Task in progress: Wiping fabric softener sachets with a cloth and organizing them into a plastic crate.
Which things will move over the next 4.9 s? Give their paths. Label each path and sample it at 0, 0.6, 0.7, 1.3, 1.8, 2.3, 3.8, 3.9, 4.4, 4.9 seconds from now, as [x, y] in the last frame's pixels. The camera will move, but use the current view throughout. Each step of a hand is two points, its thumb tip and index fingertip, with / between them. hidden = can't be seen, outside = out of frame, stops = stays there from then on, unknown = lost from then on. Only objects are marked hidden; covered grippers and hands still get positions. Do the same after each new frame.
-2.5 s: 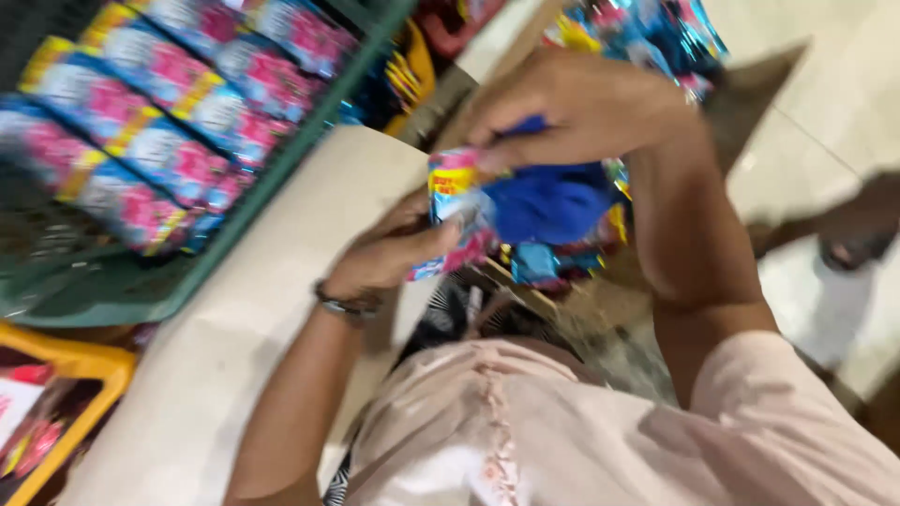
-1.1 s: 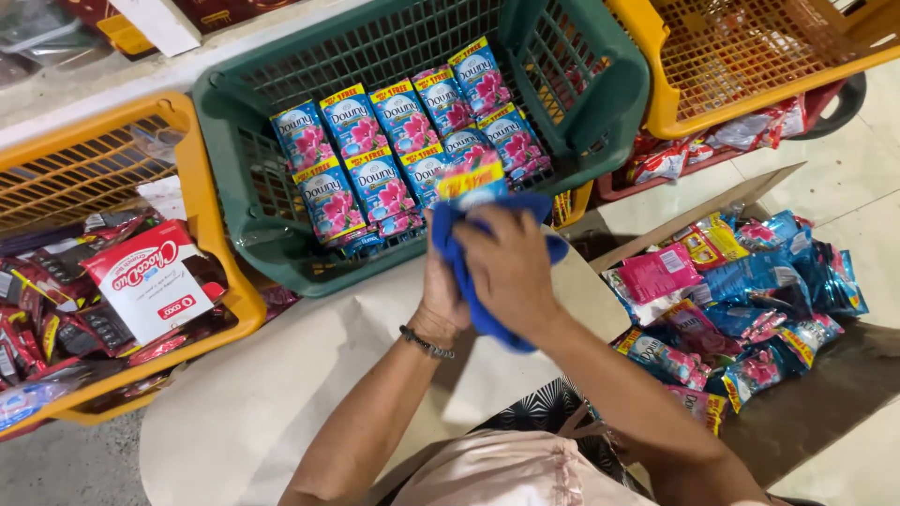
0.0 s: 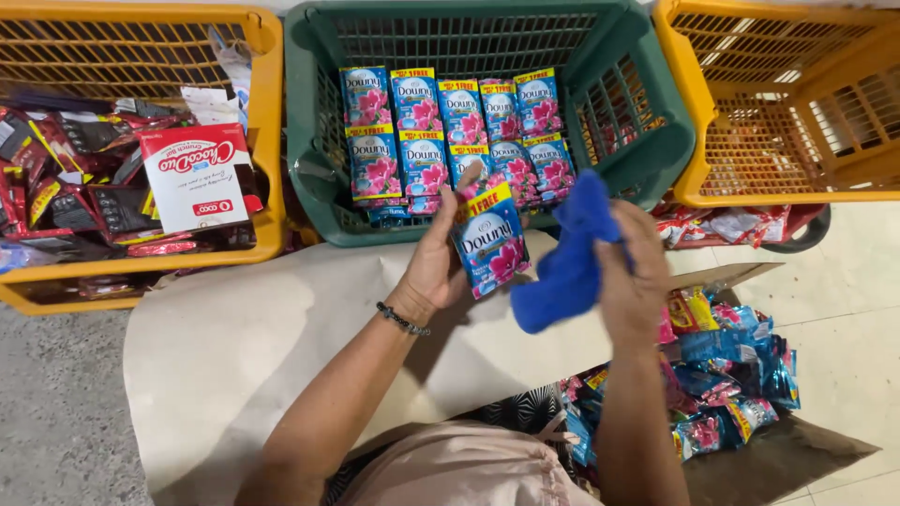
blue cloth: [570, 260] [499, 242] [497, 231] [527, 255] [508, 301] [558, 282] [694, 300] [708, 337] [648, 444] [638, 449]
blue Downy sachet: [489, 236] [484, 240] [483, 241] [479, 245] [450, 229] [516, 163] [468, 163] [482, 171] stops
left hand: [439, 189]/[481, 163] [464, 214]/[514, 209] [439, 204]/[490, 182] [425, 200]/[472, 180] [394, 174]/[441, 154] [470, 101]/[516, 96] [524, 167]/[525, 155] [507, 177]/[509, 165] [450, 205]/[457, 194] [432, 203]/[430, 202]
right hand: [599, 239]/[606, 209] [505, 214]/[509, 187] [486, 243]/[478, 215] [549, 207]/[554, 190] [517, 262]/[519, 261] [555, 204]/[542, 197] [696, 267]/[674, 262] [716, 305]/[695, 300] [618, 414]/[616, 410] [585, 436]/[584, 405]

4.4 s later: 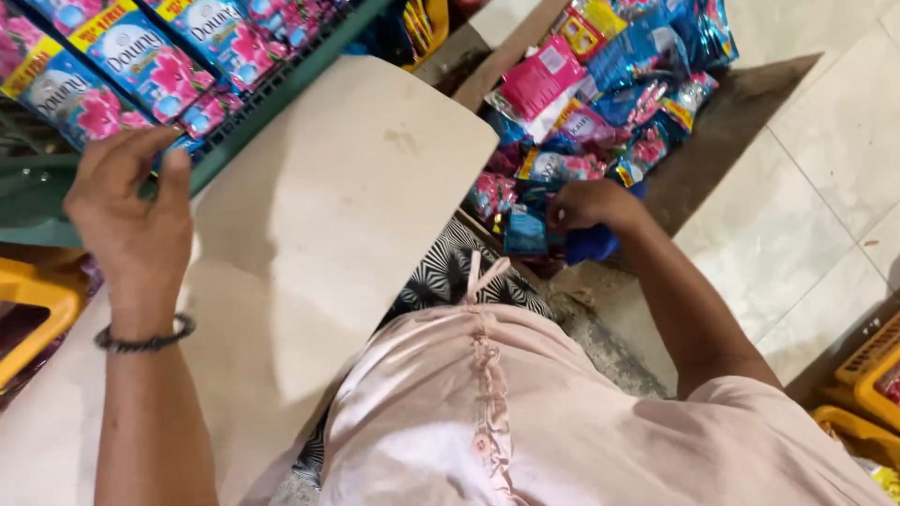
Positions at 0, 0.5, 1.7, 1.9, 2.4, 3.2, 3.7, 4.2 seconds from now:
blue cloth: [593, 239] [585, 251] [616, 258] [452, 238] [358, 172] [295, 189] [273, 203] [414, 114]
blue Downy sachet: [526, 229] [524, 235] [486, 197] [323, 168] [288, 165] [307, 253] [300, 233] [292, 209]
left hand: [180, 163]/[172, 143] [157, 171]/[155, 169] [247, 240]/[309, 168] [189, 209]/[292, 160] [244, 191]/[281, 151] [205, 214]/[283, 176] [134, 233]/[251, 170] [225, 211]/[260, 153]
right hand: [558, 227]/[556, 221] [534, 265]/[523, 235] [574, 185]/[570, 171] [400, 149]/[389, 141] [366, 25]/[360, 14] [255, 223]/[239, 189] [245, 285]/[224, 259] [433, 11]/outside

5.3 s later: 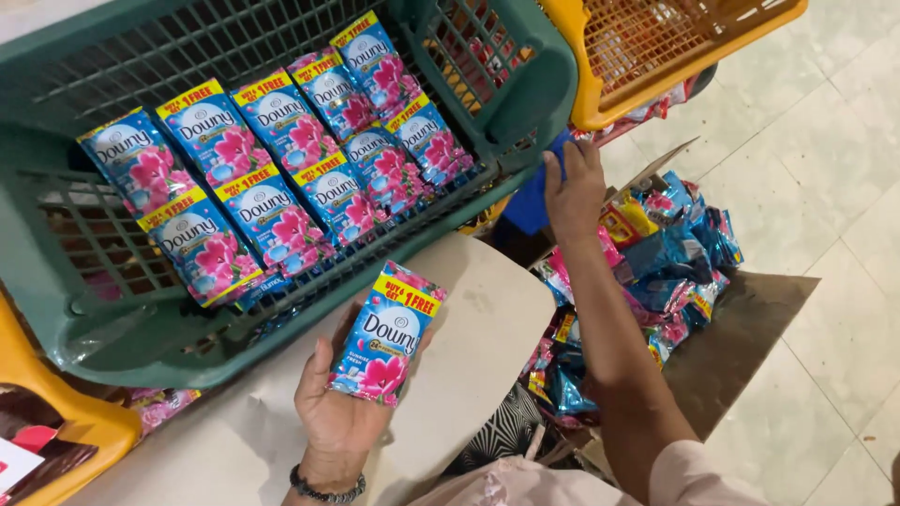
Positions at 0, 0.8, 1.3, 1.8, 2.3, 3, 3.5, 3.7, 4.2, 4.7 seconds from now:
blue cloth: [534, 194] [559, 210] [491, 227] [565, 197] [479, 197] [273, 331] [286, 306] [301, 300] [356, 276] [198, 386]
blue Downy sachet: [387, 335] [383, 331] [384, 343] [369, 363] [451, 417] [436, 422] [445, 422] [447, 424] [449, 422] [456, 437]
left hand: [314, 341]/[361, 302] [307, 333]/[362, 295] [309, 339]/[358, 305] [293, 361]/[347, 319] [431, 410]/[467, 370] [433, 414]/[460, 371] [440, 424]/[467, 378] [444, 426]/[469, 382] [446, 421]/[471, 382] [457, 432]/[483, 385]
right hand: [549, 155]/[563, 144] [572, 169]/[571, 165] [494, 215]/[486, 209] [575, 172]/[564, 157] [424, 242]/[425, 238] [197, 407]/[176, 411] [224, 373]/[183, 385] [234, 367]/[209, 369] [362, 289]/[353, 283] [217, 384]/[208, 382]

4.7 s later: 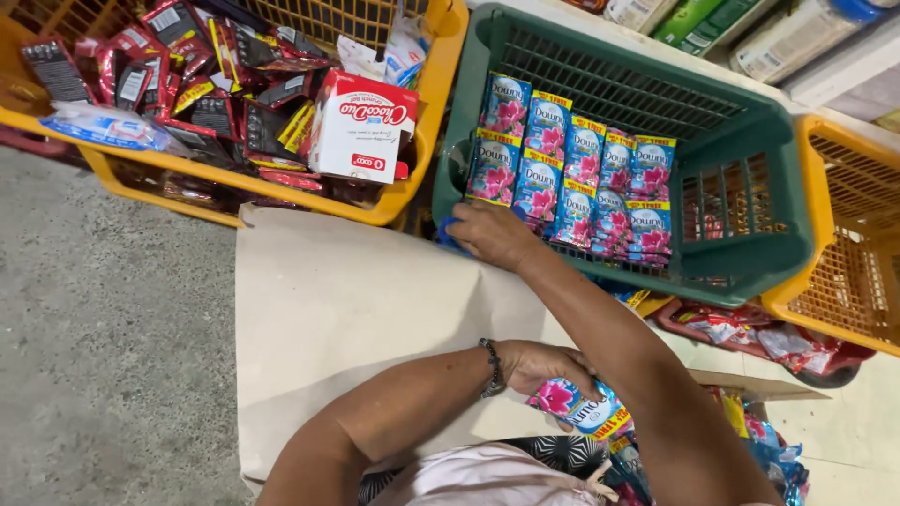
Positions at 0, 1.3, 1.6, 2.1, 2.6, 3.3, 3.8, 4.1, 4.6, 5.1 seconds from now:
blue cloth: [450, 232] [460, 219] [479, 178] [641, 241] [618, 455] [597, 432] [603, 391] [636, 375] [661, 350] [642, 275]
blue Downy sachet: [579, 405] [580, 410] [582, 414] [582, 371] [606, 320] [607, 311] [637, 261] [662, 253] [657, 243] [646, 171]
left hand: [597, 397]/[623, 390] [597, 399]/[619, 398] [602, 401]/[629, 398] [579, 346]/[603, 346] [571, 285]/[597, 275] [563, 301]/[572, 305] [595, 258]/[601, 261] [619, 256]/[623, 251] [630, 248]/[631, 250] [623, 179]/[616, 176]
right hand: [460, 241]/[456, 235] [447, 238]/[451, 232] [464, 170]/[467, 161] [671, 198]/[671, 203] [624, 370]/[598, 360] [615, 350]/[602, 340] [629, 313]/[609, 302] [660, 297]/[653, 285] [670, 278]/[664, 279] [646, 204]/[646, 209]

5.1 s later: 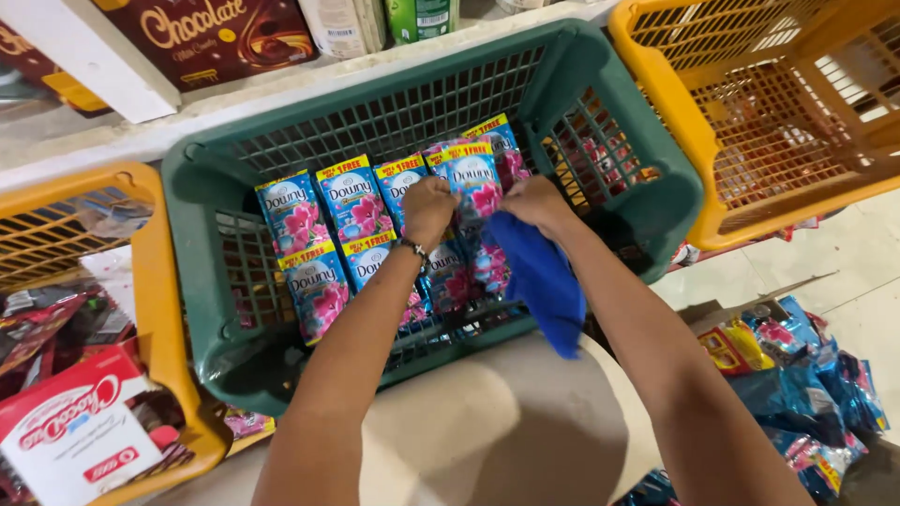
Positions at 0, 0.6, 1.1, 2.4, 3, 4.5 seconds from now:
blue cloth: [541, 278] [509, 250] [617, 303] outside [615, 439] outside
blue Downy sachet: [472, 180] [446, 160] [468, 189] [468, 189] [468, 189] hidden
pink Downy sachet: hidden hidden hidden [695, 419] [695, 419] [650, 439]
left hand: [460, 196]/[452, 196] [445, 193]/[449, 181] [456, 224]/[455, 208] [425, 367]/[427, 362] [425, 365]/[423, 362] [433, 372]/[431, 369]
right hand: [499, 206]/[505, 208] [481, 187]/[489, 189] [644, 239]/[626, 232] [661, 494]/[656, 484] [617, 384]/[624, 369] [694, 444]/[682, 432]

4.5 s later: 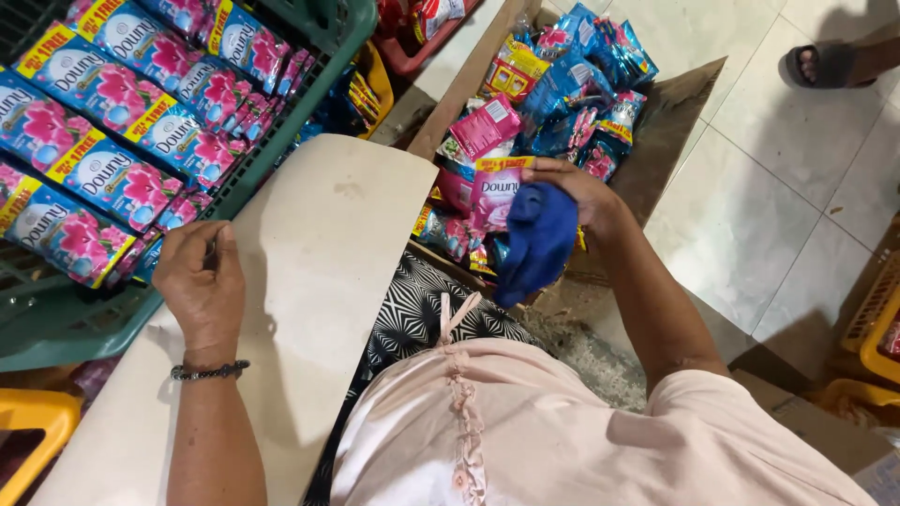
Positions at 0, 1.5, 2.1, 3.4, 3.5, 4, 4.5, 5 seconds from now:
blue cloth: [537, 239] [577, 262] [549, 273] [584, 192] [579, 190] [543, 257] [531, 257] [565, 232]
pink Downy sachet: [498, 194] [459, 191] stops
pink Downy sachet: hidden [521, 247] hidden [480, 148] [481, 159] stops
left hand: [230, 229]/[226, 228] [233, 233]/[232, 231] [233, 230]/[232, 229] [234, 224]/[234, 222] [236, 223]/[235, 222] [238, 230]/[236, 226] [227, 244]/[223, 238] [220, 246]/[217, 240]
right hand: [527, 177]/[517, 173] [546, 239]/[544, 237] [504, 264]/[505, 261] [526, 185]/[507, 172] [526, 179]/[501, 158] [500, 259]/[502, 259] [480, 261]/[483, 261] [553, 184]/[542, 193]

